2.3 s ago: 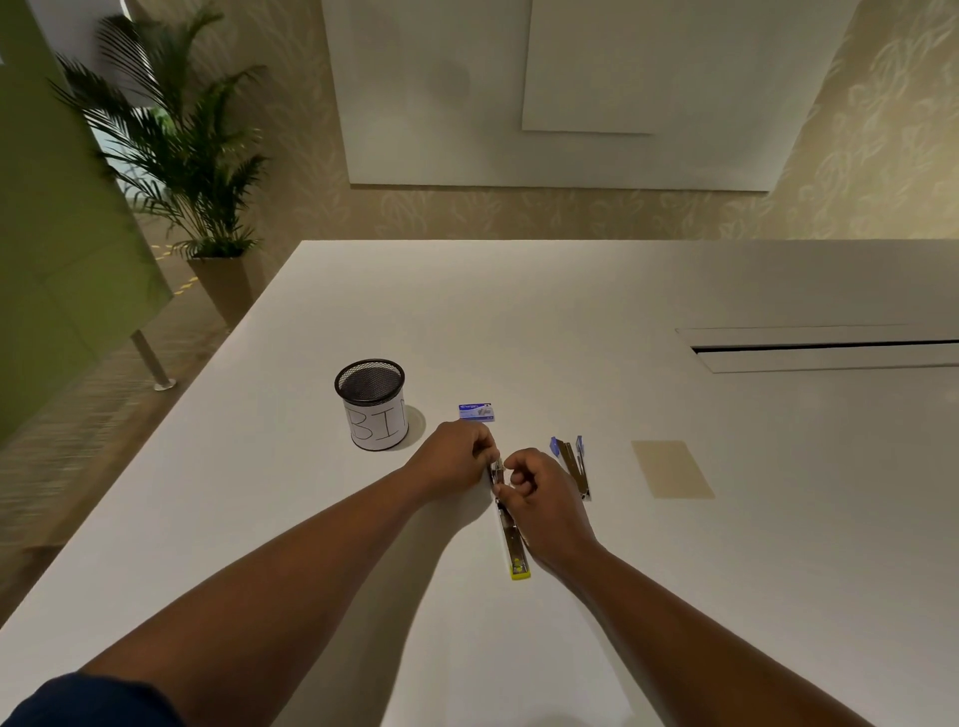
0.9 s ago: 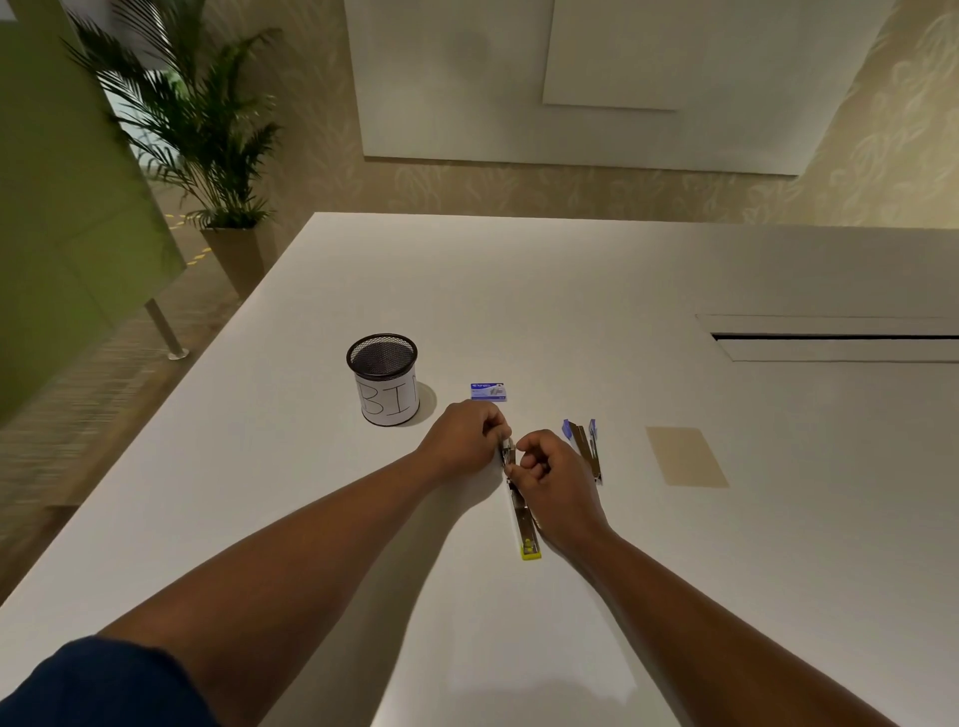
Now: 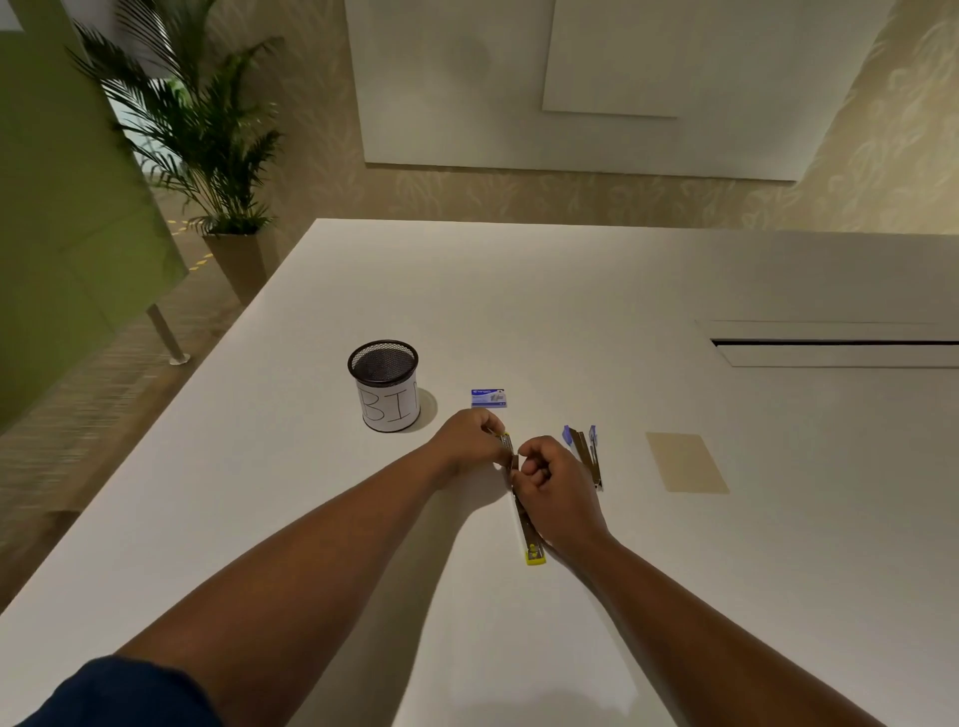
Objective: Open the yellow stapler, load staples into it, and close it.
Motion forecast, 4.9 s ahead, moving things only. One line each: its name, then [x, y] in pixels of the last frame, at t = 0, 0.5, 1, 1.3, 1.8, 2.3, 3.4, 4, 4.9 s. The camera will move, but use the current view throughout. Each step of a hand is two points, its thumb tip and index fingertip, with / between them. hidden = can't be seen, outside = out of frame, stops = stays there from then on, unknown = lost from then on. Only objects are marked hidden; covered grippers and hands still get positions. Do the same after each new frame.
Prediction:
yellow stapler: [523, 511] [524, 511] [523, 510] [523, 511] [521, 508] [522, 509] [515, 479] stops
left hand: [508, 459]/[503, 438] [507, 457]/[505, 441] [506, 450]/[506, 443] [501, 444]/[496, 444] [502, 439]/[508, 442] [507, 449]/[503, 446] [506, 448]/[505, 443] [497, 442]/[501, 443] [511, 448]/[508, 447]
right hand: [521, 477]/[517, 465] [525, 474]/[513, 455] [526, 472]/[512, 455] [525, 474]/[514, 457] [530, 474]/[515, 467] [528, 472]/[513, 463] [510, 481]/[515, 472] [512, 480]/[503, 461] [504, 478]/[518, 430]

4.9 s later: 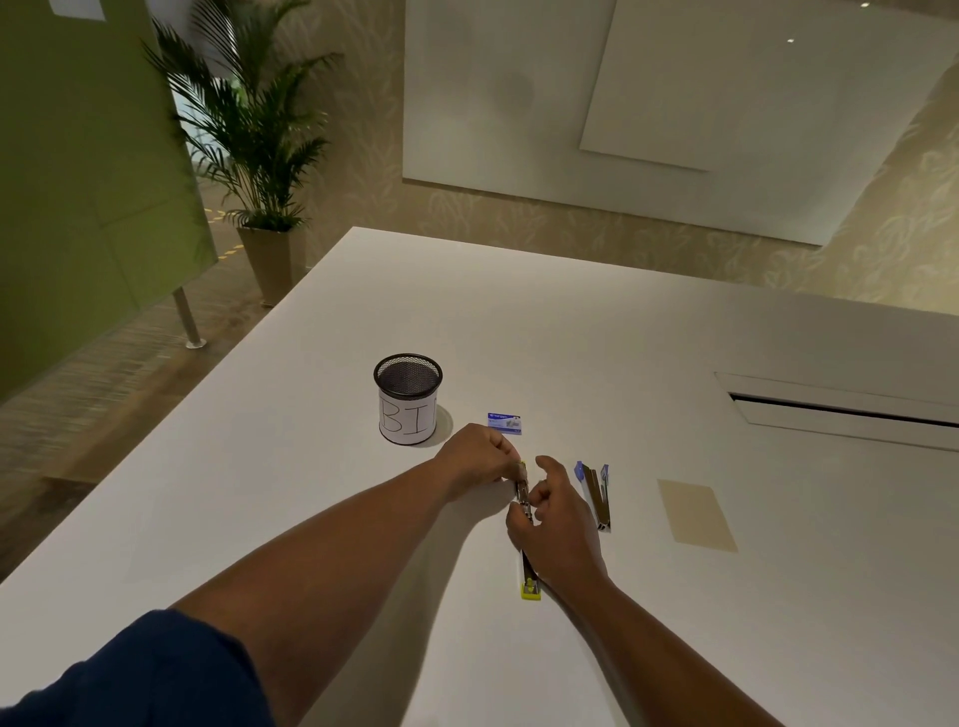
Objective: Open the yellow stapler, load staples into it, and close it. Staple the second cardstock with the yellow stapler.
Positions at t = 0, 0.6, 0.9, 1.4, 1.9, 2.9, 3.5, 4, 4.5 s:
yellow stapler: [526, 510] [525, 512] [532, 502] [502, 499] [507, 491] [509, 532] [559, 513] [753, 515] [717, 525]
left hand: [523, 476]/[521, 475] [519, 471]/[521, 476] [512, 465]/[500, 440] [485, 470]/[475, 448] [504, 488]/[513, 477] [506, 476]/[498, 505] [521, 445]/[534, 481] [693, 516]/[679, 489] [667, 499]/[677, 499]
right hand: [514, 506]/[532, 459] [519, 541]/[534, 481] [535, 540]/[557, 493] [527, 539]/[540, 506] [516, 516]/[518, 482] [501, 531]/[510, 548] [553, 539]/[558, 525] [740, 536]/[748, 541] [718, 532]/[729, 542]

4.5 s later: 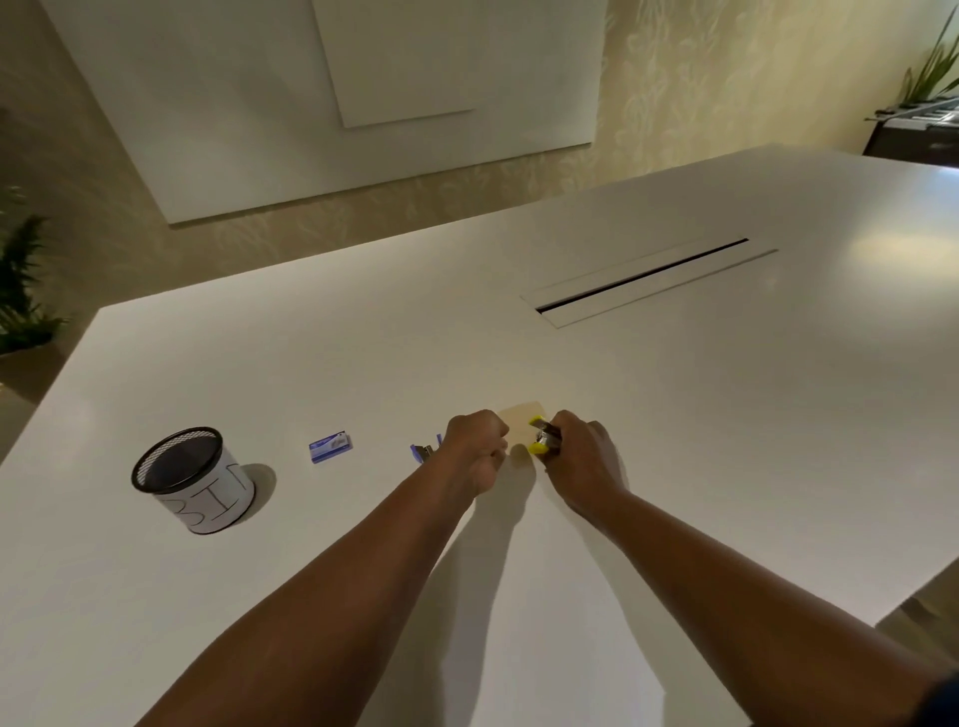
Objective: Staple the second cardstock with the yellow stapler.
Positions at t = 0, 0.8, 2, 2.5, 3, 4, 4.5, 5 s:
yellow stapler: [544, 436] [535, 393] [360, 414] [359, 413] [331, 458] [348, 430] [372, 412] [366, 418]
beige cardstock: [520, 423] [446, 396] [328, 473] [322, 466] [321, 467] [319, 468] stops
left hand: [498, 437]/[504, 433] [419, 400]/[405, 376] [306, 441]/[311, 453] [297, 440]/[305, 449] [299, 424]/[312, 433] [292, 450]/[317, 416] [300, 443]/[299, 435] [299, 442]/[296, 451]
right hand: [548, 442]/[558, 446] [495, 403]/[485, 372] [333, 435]/[350, 447] [336, 421]/[333, 436] [335, 456]/[326, 456] [326, 437]/[315, 416] [333, 432]/[330, 428] [329, 436]/[331, 435]

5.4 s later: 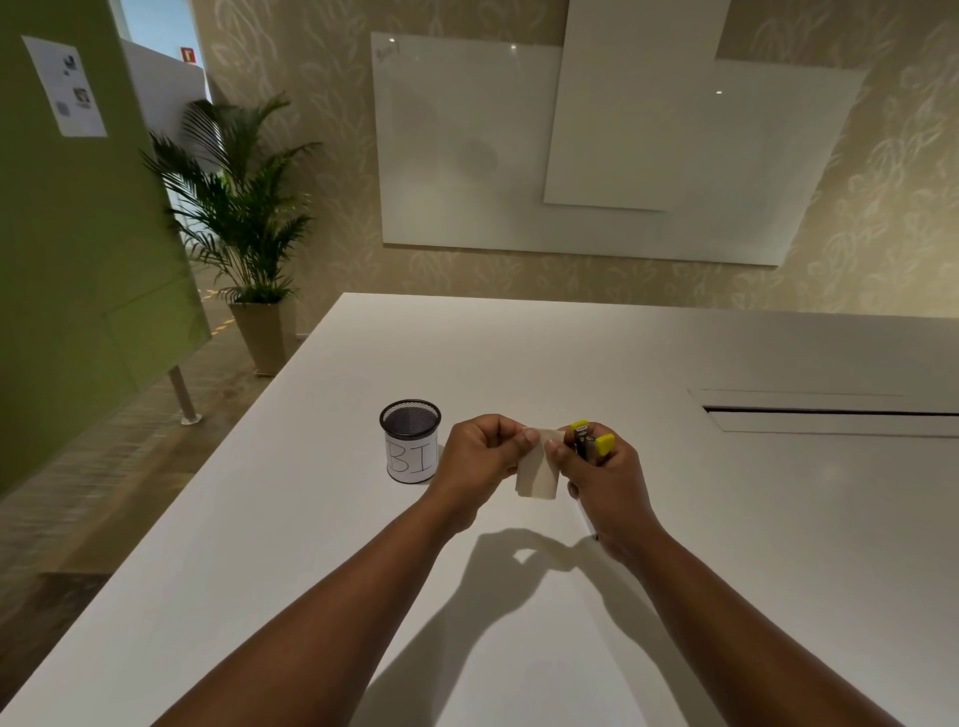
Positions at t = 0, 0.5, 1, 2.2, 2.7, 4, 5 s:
yellow stapler: [590, 442] [592, 441] [596, 442] [580, 455] [573, 466] [601, 456] [562, 498]
beige cardstock: [538, 465] [537, 467] [540, 470] [532, 458] [526, 460] [549, 474] [536, 443]
left hand: [532, 436]/[530, 443] [534, 436]/[530, 444] [536, 438]/[533, 447] [517, 423]/[517, 436] [511, 428]/[512, 441] [533, 468]/[534, 457] [520, 451]/[523, 446]
right hand: [554, 444]/[557, 446] [554, 440]/[560, 452] [562, 435]/[564, 458] [546, 455]/[548, 438] [544, 471]/[536, 455] [572, 451]/[567, 458] [550, 458]/[538, 467]

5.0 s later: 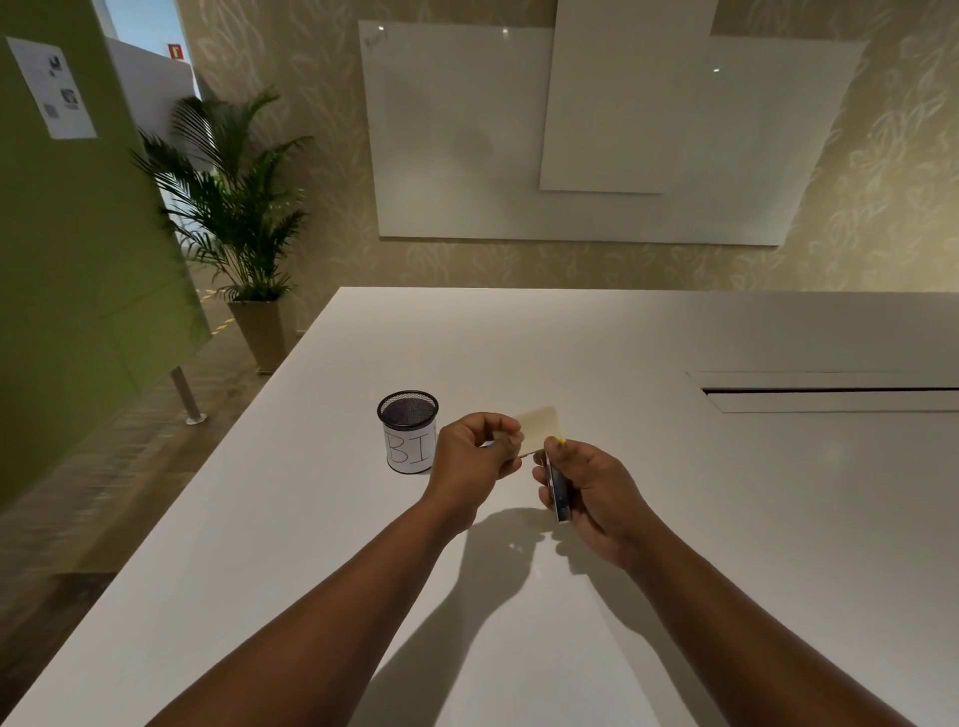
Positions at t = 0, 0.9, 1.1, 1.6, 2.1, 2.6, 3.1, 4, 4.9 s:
yellow stapler: [559, 483] [549, 480] [548, 480] [552, 481] [540, 480] [519, 479] [517, 477] [518, 490] [518, 490]
beige cardstock: [532, 429] [546, 435] [544, 435] [548, 437] [517, 417] [511, 414] [512, 408] [530, 398] [525, 412]
left hand: [517, 437]/[519, 433] [520, 453]/[527, 437] [518, 454]/[525, 438] [523, 454]/[528, 438] [497, 431]/[502, 413] [491, 427]/[495, 410] [491, 422]/[496, 404] [500, 395]/[501, 398] [502, 422]/[510, 404]
right hand: [546, 443]/[535, 453] [534, 446]/[530, 446] [534, 445]/[528, 447] [535, 440]/[532, 446] [523, 469]/[538, 462] [510, 472]/[533, 476] [503, 463]/[534, 466] [558, 393]/[545, 386] [548, 413]/[537, 398]

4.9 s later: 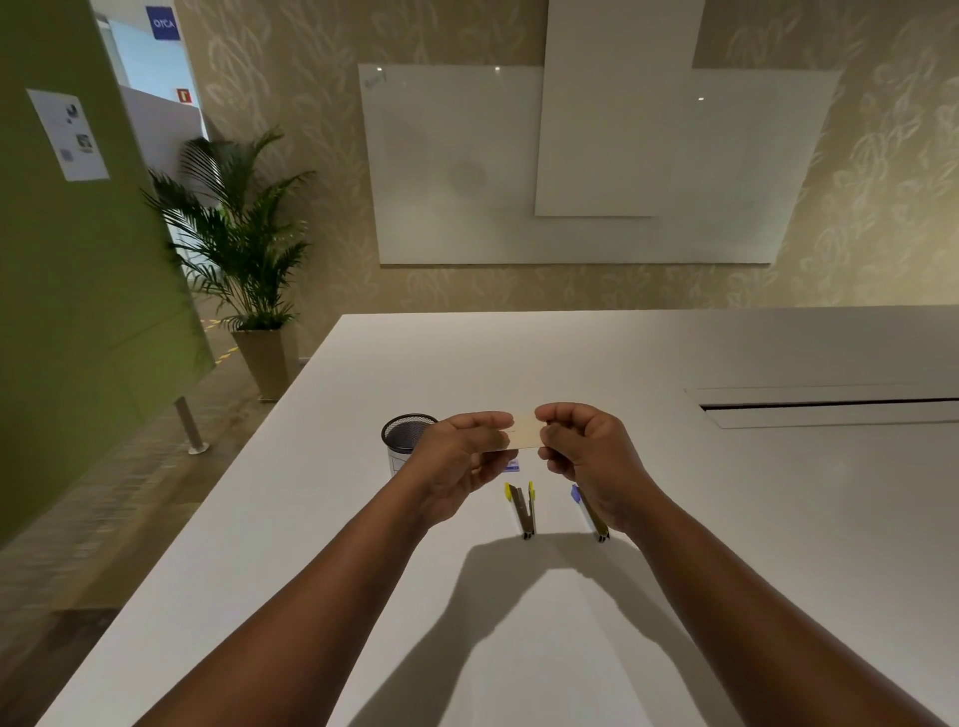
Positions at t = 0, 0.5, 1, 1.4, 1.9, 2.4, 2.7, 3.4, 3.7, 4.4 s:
beige cardstock: [524, 432] [522, 436] [522, 434] [529, 440] [527, 453] [523, 451] [528, 448] [511, 458] [478, 428] [409, 433]
left hand: [503, 442]/[510, 423] [492, 441]/[511, 430] [496, 438]/[504, 429] [515, 448]/[503, 436] [517, 445]/[508, 445] [509, 441]/[502, 441] [511, 459]/[505, 434] [474, 508]/[483, 486] [456, 534]/[460, 543] [461, 515]/[462, 526]
right hand: [547, 432]/[536, 418] [550, 436]/[541, 421] [554, 434]/[542, 423] [554, 437]/[541, 427] [551, 454]/[540, 440] [549, 452]/[539, 436] [557, 451]/[545, 436] [542, 458]/[533, 453] [513, 425]/[495, 426] [432, 429]/[426, 434]

